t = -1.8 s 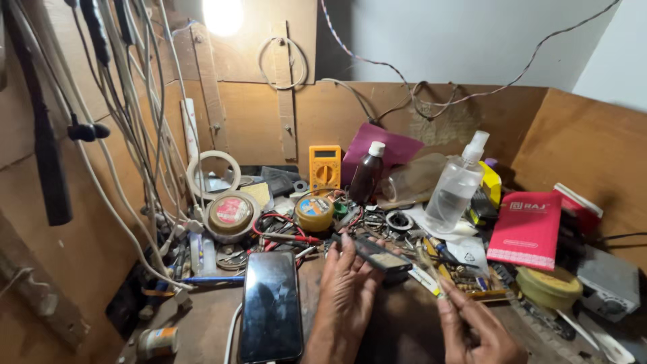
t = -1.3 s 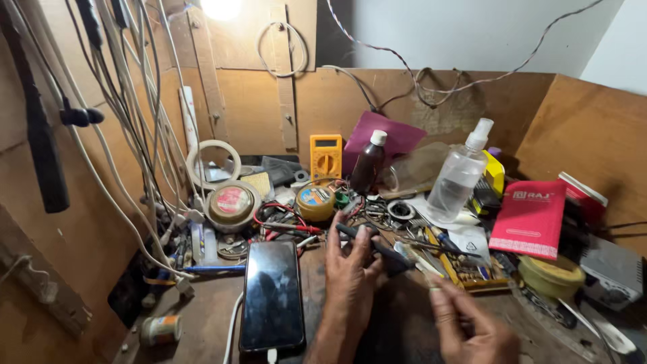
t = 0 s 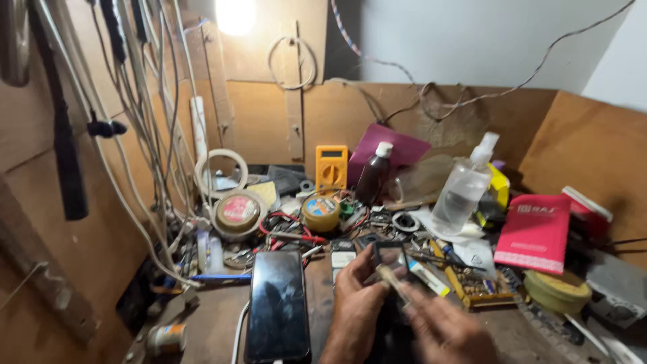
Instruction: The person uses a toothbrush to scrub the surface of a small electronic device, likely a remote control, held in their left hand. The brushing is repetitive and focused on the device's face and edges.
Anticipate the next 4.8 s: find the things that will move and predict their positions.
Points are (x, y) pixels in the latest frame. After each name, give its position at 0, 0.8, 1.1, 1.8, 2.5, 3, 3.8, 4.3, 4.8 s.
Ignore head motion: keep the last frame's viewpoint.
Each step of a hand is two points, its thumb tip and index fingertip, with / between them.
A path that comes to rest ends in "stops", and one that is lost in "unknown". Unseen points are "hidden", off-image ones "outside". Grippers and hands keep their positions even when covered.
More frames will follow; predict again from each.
black phone front casing: (393, 275) (402, 290) (395, 285) (398, 288) (397, 286) (396, 286) (398, 280) (394, 263) (400, 257)
toothbrush: (398, 287) (411, 257) (390, 269) (413, 280) (442, 260) (427, 276) (438, 266) (439, 267) (444, 266)
rubber phone keypad: hidden (408, 309) (400, 310) (404, 309) (404, 307) (403, 311) (405, 303) (401, 283) (405, 285)
left hand: (390, 282)/(387, 244) (390, 287)/(384, 251) (385, 284)/(374, 247) (386, 296)/(387, 253) (385, 287)/(377, 248) (380, 256)/(376, 261) (380, 263)/(377, 255) (384, 271)/(378, 257) (398, 278)/(380, 252)
right hand: (413, 308)/(413, 279) (417, 273)/(418, 255) (404, 292)/(400, 268) (419, 294)/(418, 275) (440, 260)/(444, 250) (401, 284)/(401, 284) (420, 274)/(416, 285) (415, 282)/(415, 277) (416, 284)/(422, 279)

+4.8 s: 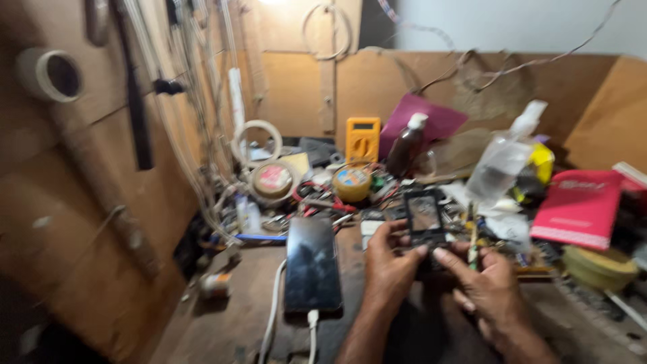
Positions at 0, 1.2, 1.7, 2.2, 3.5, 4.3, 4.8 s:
black phone front casing: (428, 231) (413, 237) (391, 239) (394, 223) (396, 224) (399, 229) (401, 228)
toothbrush: (472, 241) (445, 237) (404, 253) (435, 233) (418, 231) (406, 225) (411, 221)
rubber phone keypad: (432, 257) (417, 260) (410, 252) (402, 244) (400, 248) (403, 252) hidden
left hand: (424, 250)/(408, 225) (410, 265)/(398, 231) (396, 242)/(406, 248) (382, 236)/(385, 242) (390, 240)/(388, 242) (397, 246)/(392, 247) (402, 248)/(395, 248)
right hand: (443, 256)/(448, 252) (421, 254)/(423, 258) (397, 274)/(402, 249) (407, 255)/(414, 223) (402, 255)/(402, 230) (398, 252)/(397, 231) (406, 243)/(401, 233)

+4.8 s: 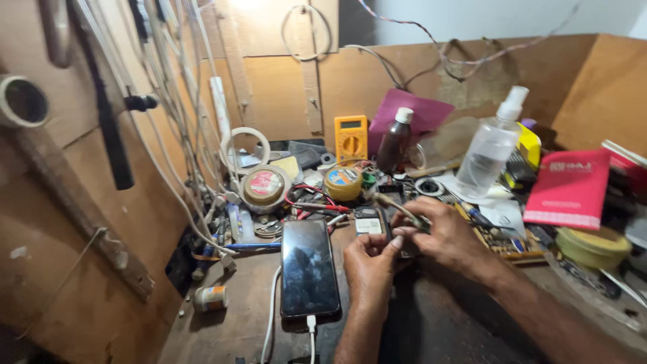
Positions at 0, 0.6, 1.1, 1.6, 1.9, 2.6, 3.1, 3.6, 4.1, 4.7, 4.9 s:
black phone front casing: (395, 220) (398, 226) (387, 215) (390, 216) (388, 217) (402, 211) (393, 215) (380, 216) (382, 210) stops
toothbrush: (404, 212) (399, 218) (427, 214) (431, 217) (418, 216) (407, 220) (476, 189) (416, 234) (413, 244) (413, 234) (390, 233)
rubber phone keypad: hidden hidden (395, 235) (399, 240) (399, 239) (398, 240) (390, 237) (392, 233) (456, 238) stops
left hand: (398, 241)/(391, 241) (399, 239)/(393, 241) (384, 234)/(382, 230) (390, 234)/(383, 218) (389, 231)/(383, 219) (377, 224)/(391, 211) (366, 223)/(384, 209) (376, 227)/(380, 207) (381, 226)/(383, 211) (377, 229)/(379, 214) (381, 228)/(386, 214)
right hand: (400, 235)/(396, 225) (410, 237)/(403, 231) (407, 235)/(411, 239) (413, 232)/(415, 235) (404, 243)/(404, 219) (406, 242)/(406, 230) (450, 209)/(453, 206) (427, 252)/(414, 226) (418, 267)/(404, 232) (410, 255)/(398, 225) (403, 256)/(394, 224)

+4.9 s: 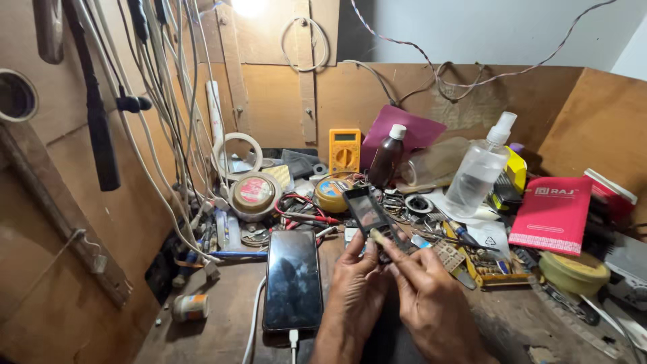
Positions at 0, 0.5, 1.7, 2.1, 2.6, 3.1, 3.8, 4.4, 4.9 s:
black phone front casing: (375, 222) (378, 229) (389, 252) (394, 259) (394, 258) (400, 256) (396, 259) (384, 261) (380, 254)
toothbrush: (386, 246) (390, 239) (399, 250) (408, 234) (406, 237) (411, 234) (403, 230) (390, 239) (380, 241)
left hand: (377, 240)/(383, 227) (381, 244)/(388, 229) (363, 241)/(378, 228) (375, 251)/(374, 224) (389, 251)/(381, 221) (395, 258)/(376, 221) (379, 250)/(373, 224) (379, 248)/(378, 225) (371, 247)/(368, 225)
right hand: (398, 269)/(391, 237) (404, 261)/(395, 234) (410, 274)/(400, 245) (411, 254)/(397, 231) (420, 249)/(414, 229) (420, 254)/(416, 237) (411, 247)/(407, 236) (401, 263)/(395, 244) (395, 260)/(392, 246)

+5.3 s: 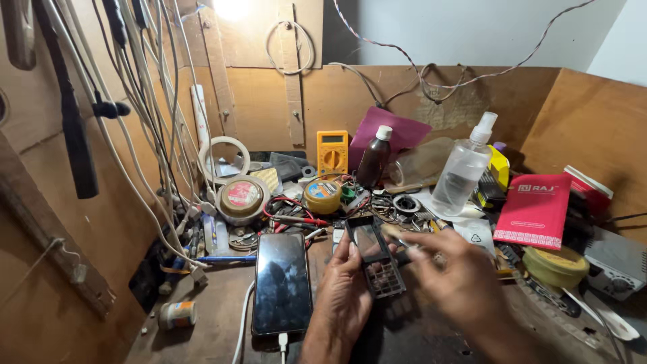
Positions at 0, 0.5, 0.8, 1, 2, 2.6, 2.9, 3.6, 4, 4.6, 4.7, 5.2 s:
black phone front casing: (376, 257) (379, 256) (371, 253) (374, 257) (372, 256) (376, 256) (374, 257) (359, 234) (367, 220) (366, 226) (368, 227) (370, 232)
toothbrush: (400, 237) (387, 231) (374, 261) (387, 255) (387, 240) (397, 271) (407, 253) (374, 278) (398, 254) (384, 268) (403, 255) (404, 264)
left hand: (357, 243)/(362, 221) (360, 245)/(360, 226) (352, 244)/(356, 229) (354, 240)/(356, 224) (358, 248)/(359, 228) (362, 244)/(364, 224) (357, 244)/(359, 223) (340, 231)/(340, 208) (351, 215)/(353, 193) (346, 215)/(349, 192) (344, 215)/(350, 194) (344, 215)/(355, 199)
right hand: (412, 254)/(409, 233) (389, 252)/(385, 234) (394, 280)/(384, 257) (396, 278)/(388, 254) (392, 263)/(387, 245) (403, 282)/(400, 273) (422, 273)/(416, 252) (392, 298)/(383, 272) (405, 283)/(396, 259) (402, 285)/(390, 260) (417, 271)/(410, 249) (419, 280)/(414, 258)

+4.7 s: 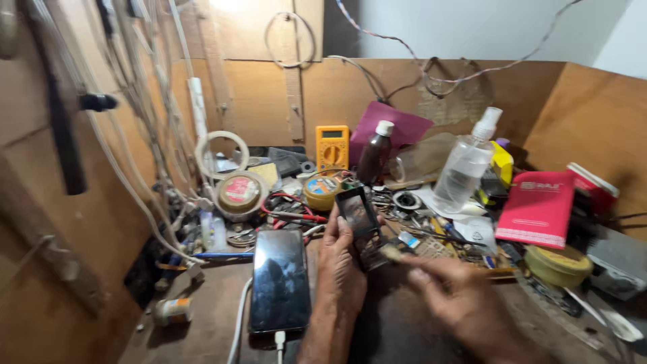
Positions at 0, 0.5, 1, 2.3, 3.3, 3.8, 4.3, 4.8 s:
black phone front casing: (364, 229) (366, 233) (366, 234) (360, 226) (368, 224) (360, 216) (366, 210) (370, 212)
toothbrush: (400, 258) (402, 267) (374, 277) (377, 229) (379, 231) (371, 246) (384, 253) (390, 253)
left hand: (339, 216)/(345, 195) (340, 216)/(350, 200) (338, 219)/(353, 202) (348, 222)/(359, 212) (353, 229)/(370, 219) (347, 229)/(358, 216) (360, 230)/(362, 210) (359, 230)/(362, 211)
right hand: (415, 274)/(407, 251) (416, 283)/(412, 260) (385, 289)/(372, 262) (385, 247)/(379, 227) (384, 247)/(377, 221) (387, 266)/(376, 248) (398, 263)/(386, 245) (396, 260)/(386, 238)

